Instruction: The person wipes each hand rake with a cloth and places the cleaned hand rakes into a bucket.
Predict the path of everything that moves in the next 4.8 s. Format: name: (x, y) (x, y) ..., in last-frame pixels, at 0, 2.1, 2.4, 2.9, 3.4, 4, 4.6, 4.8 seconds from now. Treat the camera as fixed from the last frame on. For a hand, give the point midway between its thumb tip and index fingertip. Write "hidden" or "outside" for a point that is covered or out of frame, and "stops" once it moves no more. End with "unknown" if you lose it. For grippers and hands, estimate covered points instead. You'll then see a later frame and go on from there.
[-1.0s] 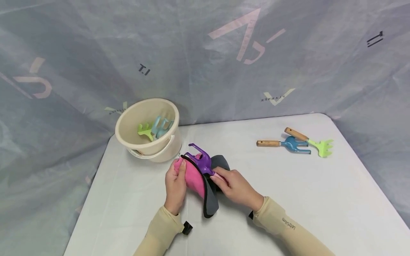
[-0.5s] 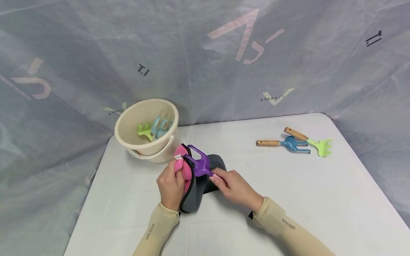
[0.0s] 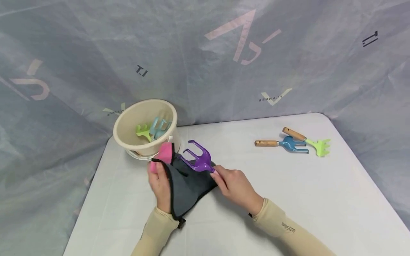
purple hand rake with pink handle: (208, 166) (200, 178) (203, 177) (204, 182) (206, 177) (212, 164) (216, 171) (212, 172)
pink and gray cloth: (183, 181) (170, 170) (186, 160) (182, 188) (186, 186) (188, 180) (194, 172) (189, 173)
left hand: (163, 162) (161, 160) (196, 169) (196, 179) (185, 171) (175, 163) (212, 172) (206, 170)
right hand: (213, 178) (209, 186) (209, 184) (215, 187) (218, 181) (222, 168) (220, 168) (218, 172)

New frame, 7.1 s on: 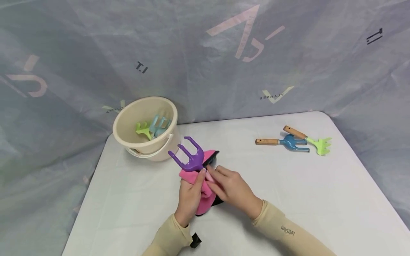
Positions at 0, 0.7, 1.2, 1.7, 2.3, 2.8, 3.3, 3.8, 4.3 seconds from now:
purple hand rake with pink handle: (199, 166) (213, 177) (214, 176) (219, 167) (214, 171) (211, 174) (213, 170) (221, 161) (223, 160)
pink and gray cloth: (202, 185) (212, 199) (213, 199) (208, 196) (210, 197) (192, 175) (206, 194) (208, 182) (209, 190)
left hand: (207, 174) (216, 176) (213, 175) (210, 168) (215, 178) (206, 174) (212, 183) (214, 172) (213, 178)
right hand: (207, 175) (223, 172) (226, 172) (229, 170) (224, 175) (224, 179) (228, 172) (237, 164) (237, 161)

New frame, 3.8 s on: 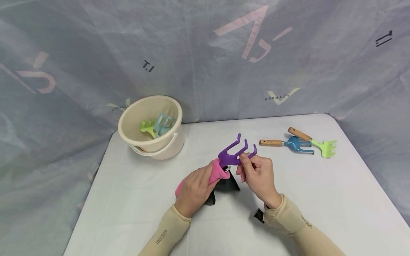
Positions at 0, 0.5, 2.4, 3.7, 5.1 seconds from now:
purple hand rake with pink handle: (225, 161) (227, 160) (236, 149) (172, 117) (169, 125)
pink and gray cloth: (211, 181) (213, 189) (211, 193) (212, 201) (215, 200)
left hand: (218, 172) (217, 178) (200, 169) (221, 185) (222, 185)
right hand: (241, 164) (242, 161) (248, 149) (187, 120) (229, 127)

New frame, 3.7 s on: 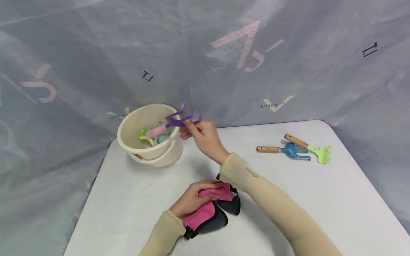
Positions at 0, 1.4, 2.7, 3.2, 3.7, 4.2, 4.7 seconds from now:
purple hand rake with pink handle: (170, 124) (167, 133) stops
pink and gray cloth: (210, 208) (213, 208) (212, 206) (212, 205) (207, 192) (213, 192) (211, 196)
blue hand rake with wooden handle: (284, 150) (284, 150) (277, 150) (269, 145) (253, 140) (223, 168) (215, 177)
left hand: (219, 192) (220, 192) (220, 191) (216, 183) (193, 165) (201, 169) (203, 177)
right hand: (185, 127) (226, 134) (265, 151) (269, 146) (253, 147) (223, 177) (215, 186)

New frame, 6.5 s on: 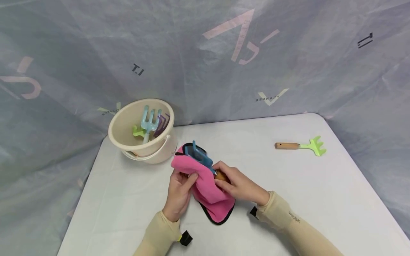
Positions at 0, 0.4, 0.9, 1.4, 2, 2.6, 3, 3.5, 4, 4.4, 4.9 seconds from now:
pink and gray cloth: (204, 185) (199, 185) (195, 185) (193, 185) (188, 180) (175, 183) (181, 183) (190, 182) (191, 188) (188, 193) (179, 203)
blue hand rake with wooden handle: (211, 169) (206, 175) (205, 176) (204, 175) (204, 175) (205, 179) (208, 174) (210, 180) (213, 186) (212, 190) (213, 197)
left hand: (193, 166) (193, 169) (187, 168) (183, 167) (175, 162) (158, 160) unknown
right hand: (212, 178) (207, 185) (206, 186) (205, 185) (207, 181) (209, 184) (214, 180) (216, 188) (216, 191) (218, 196) (220, 203)

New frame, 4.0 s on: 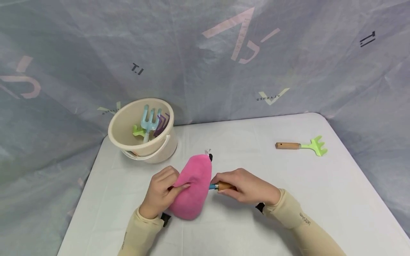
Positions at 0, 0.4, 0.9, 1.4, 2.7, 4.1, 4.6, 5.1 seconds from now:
pink and gray cloth: (191, 188) (188, 193) (178, 203) (183, 182) (192, 175) (196, 170) (192, 175) (187, 174)
blue hand rake with wooden handle: (213, 186) (212, 190) (213, 197) (212, 177) (212, 173) (215, 167) (208, 173) (203, 175)
left hand: (182, 188) (181, 190) (174, 189) (178, 163) (198, 173) (192, 164) (193, 164) (188, 164)
right hand: (216, 192) (218, 196) (220, 204) (218, 186) (215, 183) (214, 175) (208, 181) (202, 187)

